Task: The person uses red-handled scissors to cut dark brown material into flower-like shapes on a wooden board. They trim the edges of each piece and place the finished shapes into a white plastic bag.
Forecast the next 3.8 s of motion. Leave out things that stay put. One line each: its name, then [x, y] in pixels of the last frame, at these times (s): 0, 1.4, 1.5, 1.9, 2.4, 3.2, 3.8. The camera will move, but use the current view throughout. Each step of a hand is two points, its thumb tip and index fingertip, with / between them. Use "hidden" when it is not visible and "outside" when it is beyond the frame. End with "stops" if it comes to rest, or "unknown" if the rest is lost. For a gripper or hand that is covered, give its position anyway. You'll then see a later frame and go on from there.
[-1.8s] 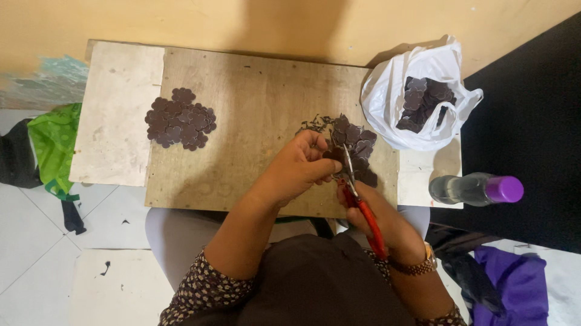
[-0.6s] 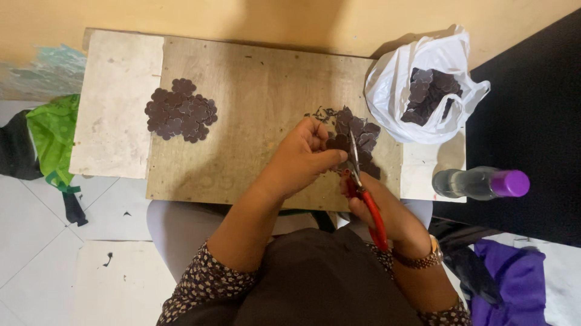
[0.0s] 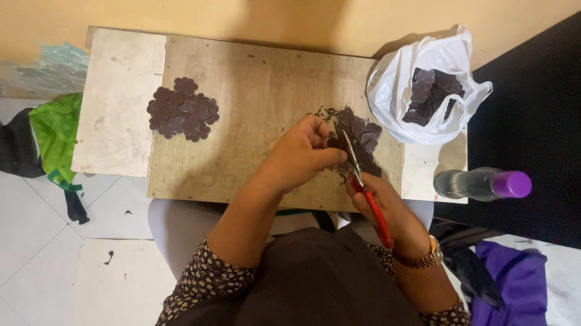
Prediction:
dark brown flower-shaped piece: [338, 146] [351, 148] [352, 146] [351, 148] [347, 147] [346, 152] [348, 148]
left hand: [343, 153]/[330, 139] [353, 154]/[347, 147] [354, 152]/[348, 144] [350, 155]/[346, 149] [348, 155]/[348, 148] [350, 162]/[341, 146] [353, 158]/[357, 157]
right hand: [352, 193]/[359, 202] [361, 196]/[349, 192] [357, 195]/[347, 191] [355, 203]/[348, 193] [353, 194]/[351, 186] [354, 203]/[355, 193] [354, 192]/[353, 185]

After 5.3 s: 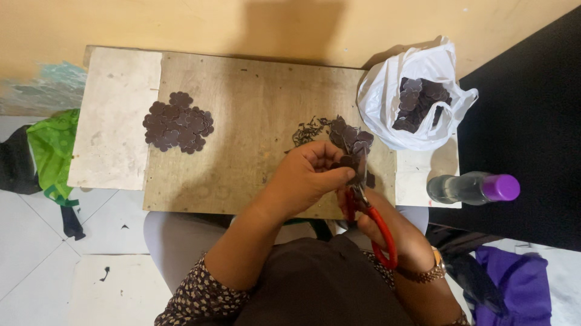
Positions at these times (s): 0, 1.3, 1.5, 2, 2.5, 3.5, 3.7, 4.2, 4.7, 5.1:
dark brown flower-shaped piece: [349, 165] [358, 172] [356, 173] [355, 171] [352, 173] [355, 165] [353, 165] [347, 161] [341, 156] [339, 156]
left hand: [349, 173]/[346, 167] [353, 173]/[352, 168] [350, 173]/[350, 168] [349, 171]/[346, 165] [349, 173]/[345, 166] [354, 163]/[346, 158] [352, 162]/[345, 157] [346, 160]/[341, 152] [343, 157]/[340, 143] [344, 160]/[334, 143]
right hand: [362, 221]/[343, 211] [373, 220]/[344, 203] [365, 222]/[347, 201] [395, 228]/[342, 204] [364, 225]/[347, 206] [362, 205]/[347, 205] [359, 204]/[348, 207] [359, 199]/[352, 208] [353, 199]/[351, 211] [356, 207]/[347, 210]

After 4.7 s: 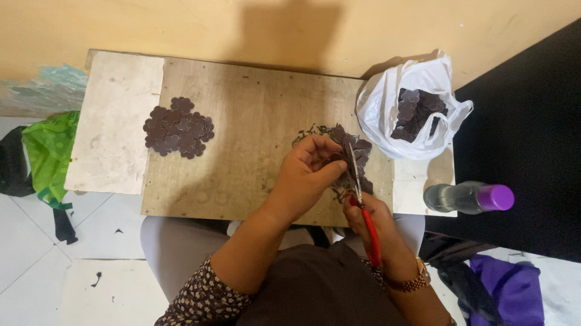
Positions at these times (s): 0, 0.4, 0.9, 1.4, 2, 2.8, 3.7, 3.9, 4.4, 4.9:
left hand: [342, 164]/[339, 151] [342, 167]/[333, 150] [343, 169]/[331, 151] [342, 171]/[340, 156] [344, 161]/[342, 166] [340, 163]/[342, 163] [340, 165]/[342, 164] [337, 165]/[340, 164] [337, 169]/[340, 169] [337, 173]/[338, 173]
right hand: [351, 206]/[349, 218] [354, 214]/[345, 217] [355, 209]/[349, 221] [346, 203]/[344, 212] [351, 205]/[342, 211] [352, 211]/[337, 215] [349, 207]/[342, 214] [342, 208]/[341, 215] [347, 213]/[342, 217] [348, 220]/[342, 219]

